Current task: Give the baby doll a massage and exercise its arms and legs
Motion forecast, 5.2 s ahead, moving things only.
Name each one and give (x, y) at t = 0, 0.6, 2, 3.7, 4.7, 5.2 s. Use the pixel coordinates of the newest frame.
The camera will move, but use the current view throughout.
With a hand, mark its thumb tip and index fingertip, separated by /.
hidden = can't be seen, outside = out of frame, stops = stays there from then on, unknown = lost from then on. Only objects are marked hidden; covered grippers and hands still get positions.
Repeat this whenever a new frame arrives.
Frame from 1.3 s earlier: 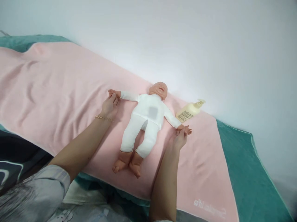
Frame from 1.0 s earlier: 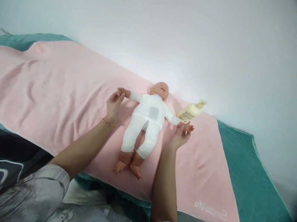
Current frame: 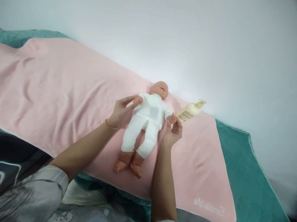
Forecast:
left hand: (138, 103)/(139, 98) (115, 90)/(116, 92) (119, 91)/(121, 92) unknown
right hand: (169, 121)/(176, 117) (183, 128)/(186, 127) (183, 124)/(187, 122) (184, 125)/(191, 123) (163, 120)/(168, 115) (158, 121)/(158, 117)

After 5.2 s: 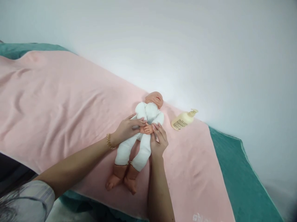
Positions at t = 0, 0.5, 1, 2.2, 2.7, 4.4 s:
left hand: (143, 128)/(146, 126) (123, 104)/(123, 102) (120, 99)/(121, 99) (143, 93)/(141, 94) (137, 102)/(129, 92) (141, 92)/(137, 91)
right hand: (153, 131)/(152, 126) (175, 133)/(182, 132) (178, 129)/(186, 127) (171, 109)/(167, 109) (169, 118)/(175, 115) (174, 107)/(171, 104)

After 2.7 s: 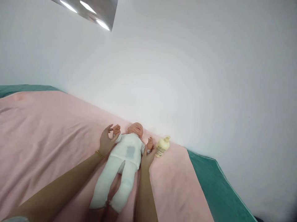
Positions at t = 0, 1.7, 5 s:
left hand: (119, 133)/(112, 125) (123, 124)/(120, 122) (127, 123)/(127, 125)
right hand: (147, 145)/(153, 142) (151, 135)/(150, 132) (152, 136)/(149, 135)

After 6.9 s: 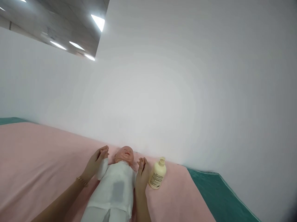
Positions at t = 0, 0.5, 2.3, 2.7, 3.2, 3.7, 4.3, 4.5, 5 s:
baby doll in white outfit: (113, 193) (111, 200) stops
left hand: (106, 151)/(108, 150) (114, 151)/(111, 158) (66, 186)/(65, 181) (69, 171)/(72, 170) (73, 173)/(72, 165) (71, 172)/(73, 167) (74, 174)/(75, 168) (74, 173)/(75, 168) (71, 171)/(74, 166)
right hand: (144, 162)/(143, 158) (140, 158)/(136, 160) (154, 205)/(154, 205) (161, 191)/(156, 199) (160, 193)/(161, 193) (160, 193)/(158, 201) (156, 192)/(159, 195) (156, 192)/(158, 200) (162, 193)/(160, 194)

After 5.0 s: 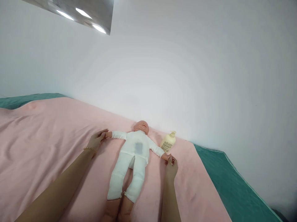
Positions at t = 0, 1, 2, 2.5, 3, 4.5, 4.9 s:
left hand: (107, 132)/(108, 130) (108, 132)/(109, 130) (107, 132)/(108, 130) (110, 134)/(109, 131) (107, 131)/(108, 130) (107, 132)/(103, 128) (102, 143)/(95, 135)
right hand: (171, 154)/(169, 155) (171, 154)/(168, 156) (170, 154)/(168, 157) (165, 153)/(167, 157) (171, 154)/(168, 157) stops

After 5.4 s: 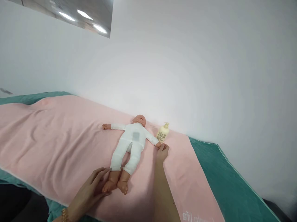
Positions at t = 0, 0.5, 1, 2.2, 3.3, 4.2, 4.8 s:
left hand: (107, 187)/(109, 170) (101, 171)/(104, 160) (120, 145)/(123, 138) (104, 178)/(111, 166) (128, 134)/(129, 130) (103, 177)/(110, 168) (113, 160)/(118, 153)
right hand: (164, 143)/(163, 144) (164, 143)/(166, 142) (142, 141)/(140, 136) (165, 142)/(162, 145) (140, 142)/(137, 137) (163, 143)/(162, 146) (148, 142)/(151, 137)

